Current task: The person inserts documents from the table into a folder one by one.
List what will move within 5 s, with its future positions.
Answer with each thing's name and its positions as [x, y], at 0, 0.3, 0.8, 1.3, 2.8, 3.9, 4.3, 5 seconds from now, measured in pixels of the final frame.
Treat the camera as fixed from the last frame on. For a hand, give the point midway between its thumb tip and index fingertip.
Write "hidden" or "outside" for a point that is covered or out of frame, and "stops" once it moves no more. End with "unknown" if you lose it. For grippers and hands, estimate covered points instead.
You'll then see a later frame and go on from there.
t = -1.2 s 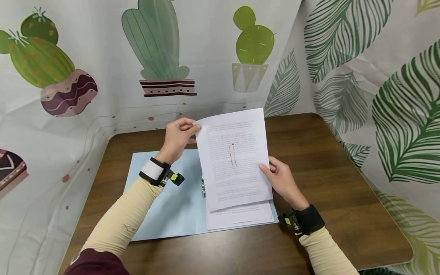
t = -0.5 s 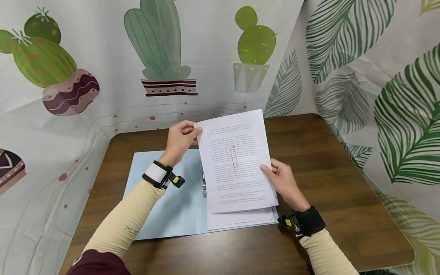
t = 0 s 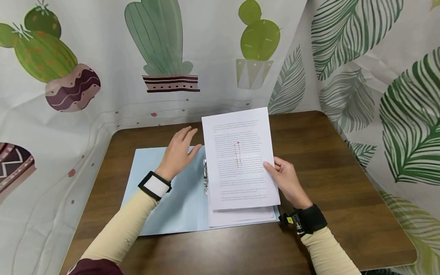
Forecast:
printed sheet with red marks: [240, 159] [241, 161] [243, 165] [241, 170] [237, 179] stops
left hand: [195, 137] [192, 158] [194, 179] unknown
right hand: [260, 161] [260, 162] [260, 165] [258, 168] [254, 175] [256, 175] [245, 182] [244, 185]

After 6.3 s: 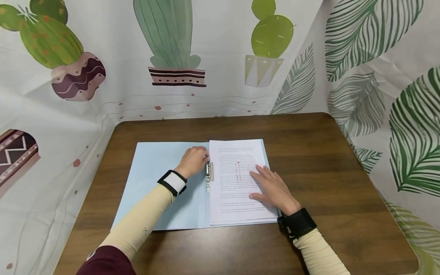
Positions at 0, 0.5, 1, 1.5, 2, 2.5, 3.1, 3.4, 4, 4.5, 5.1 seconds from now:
left hand: [206, 158] [205, 158] [204, 171] [205, 180] [206, 176] [205, 176] [205, 177] [205, 177] [205, 177] [189, 169] [129, 175]

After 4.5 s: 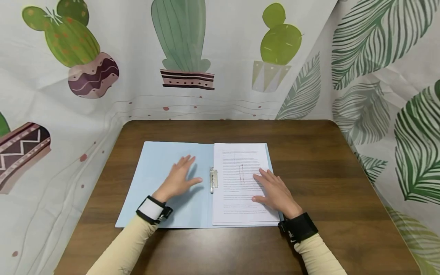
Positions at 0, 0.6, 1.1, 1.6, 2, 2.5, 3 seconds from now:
light blue folder: [205, 184] [205, 184] [205, 184] [219, 184] [236, 179] [240, 184] [240, 186]
left hand: [194, 169] [137, 172] [130, 171] [182, 148] [228, 160] [234, 171] unknown

